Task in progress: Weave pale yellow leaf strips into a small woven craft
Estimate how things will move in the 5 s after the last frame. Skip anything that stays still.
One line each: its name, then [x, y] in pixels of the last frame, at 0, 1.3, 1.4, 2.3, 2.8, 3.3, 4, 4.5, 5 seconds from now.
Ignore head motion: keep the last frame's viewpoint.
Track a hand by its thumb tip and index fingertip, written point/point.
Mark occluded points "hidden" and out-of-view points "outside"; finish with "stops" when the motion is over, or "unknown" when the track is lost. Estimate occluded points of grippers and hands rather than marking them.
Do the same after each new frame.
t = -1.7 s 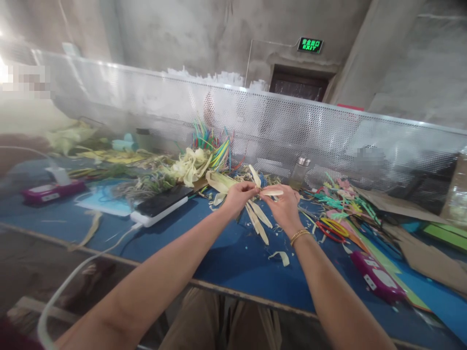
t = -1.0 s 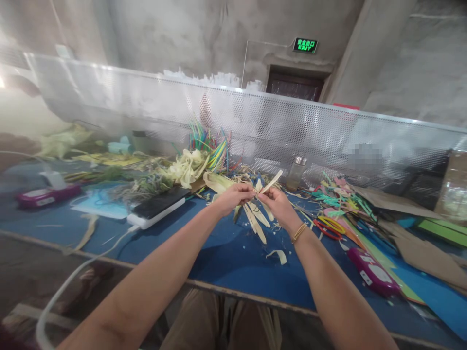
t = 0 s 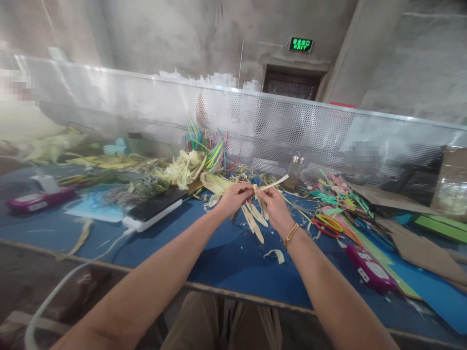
woven pale yellow leaf strips: [255, 190] [251, 190] [253, 191] [253, 196] [253, 205] [256, 191] [252, 185] [247, 184] [252, 185]
left hand: [257, 192]/[258, 195] [251, 191]/[246, 193] [252, 192]/[247, 194] [252, 196]/[249, 198] [251, 210]/[247, 211] [253, 201]/[256, 191] [251, 184]/[248, 186] [246, 181]/[243, 183] [251, 186]/[248, 188]
right hand: [258, 191]/[260, 195] [257, 196]/[249, 190] [258, 195]/[252, 192] [256, 195]/[254, 197] [252, 205]/[253, 206] [257, 192]/[257, 194] [255, 192]/[257, 189] [253, 194]/[252, 189] [262, 187]/[256, 187]

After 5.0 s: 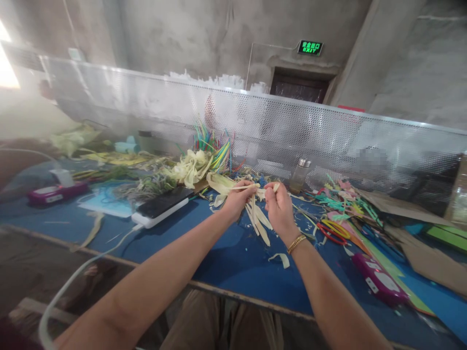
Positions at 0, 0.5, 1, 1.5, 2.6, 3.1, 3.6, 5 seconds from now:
woven pale yellow leaf strips: [259, 188] [261, 188] [261, 190] [263, 193] [262, 203] [264, 205] [262, 199] [267, 199]
left hand: [258, 188]/[254, 190] [260, 191]/[257, 191] [260, 191]/[258, 191] [264, 196]/[261, 196] [264, 192]/[268, 202] [266, 204]/[266, 211] [268, 204]/[262, 203] [271, 208]/[269, 212]
right hand: [270, 190]/[263, 190] [267, 191]/[261, 184] [265, 193]/[265, 196] [266, 193]/[265, 193] [284, 187]/[286, 190] [288, 186]/[289, 189] [266, 203]/[266, 208] [265, 195]/[266, 200]

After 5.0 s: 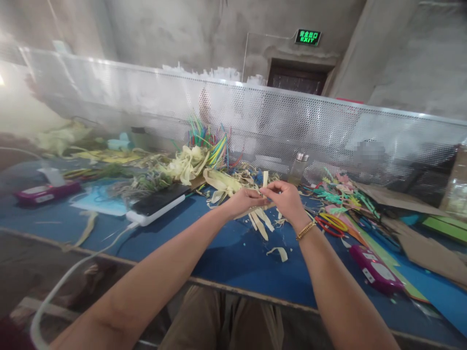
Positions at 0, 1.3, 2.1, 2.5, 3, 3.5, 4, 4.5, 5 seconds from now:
woven pale yellow leaf strips: [264, 193] [262, 194] [259, 189] [258, 193] [252, 199] [261, 186] [263, 189] [258, 188] [260, 194]
left hand: [269, 202]/[267, 206] [264, 192]/[265, 199] [258, 185]/[257, 191] [264, 196]/[260, 199] [260, 199]/[254, 204] [260, 189]/[258, 188] [259, 187]/[264, 192] [261, 190]/[257, 191] [263, 194]/[262, 196]
right hand: [262, 189]/[263, 194] [268, 186]/[267, 191] [263, 193]/[263, 201] [262, 202]/[264, 206] [264, 206]/[265, 210] [268, 186]/[272, 189] [269, 191]/[267, 192] [274, 184]/[274, 191] [264, 189]/[265, 197]

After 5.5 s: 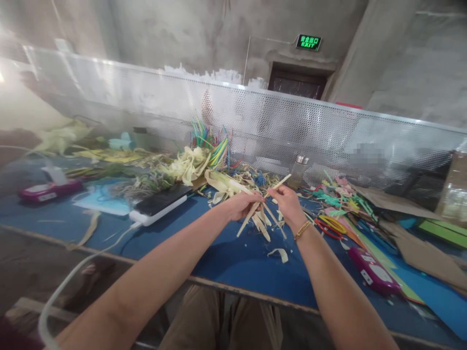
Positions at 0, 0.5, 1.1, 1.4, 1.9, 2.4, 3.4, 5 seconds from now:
woven pale yellow leaf strips: [263, 198] [264, 189] [260, 184] [265, 193] [264, 197] [268, 192] [264, 198] [262, 194]
left hand: [266, 201]/[261, 200] [260, 190]/[266, 190] [259, 188]/[260, 188] [265, 194]/[266, 197] [265, 198]/[264, 201] [264, 194]/[266, 195] unknown

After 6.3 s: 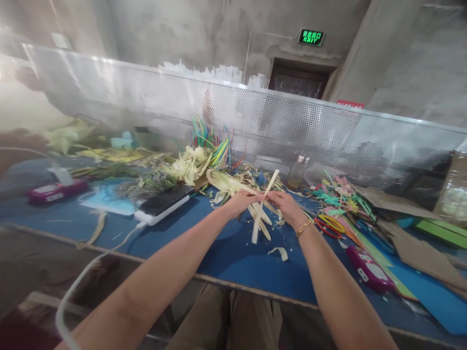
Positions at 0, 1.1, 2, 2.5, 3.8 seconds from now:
woven pale yellow leaf strips: [264, 197] [264, 193] [264, 192] [260, 188] [265, 197]
left hand: [266, 198]/[267, 200] [265, 195]/[266, 196] [262, 192]/[264, 193] [262, 191]/[264, 190] [269, 199]/[267, 205]
right hand: [268, 194]/[265, 196] [266, 192]/[266, 194] [266, 190]/[269, 191] [266, 194]/[268, 186] [267, 191]/[271, 198]

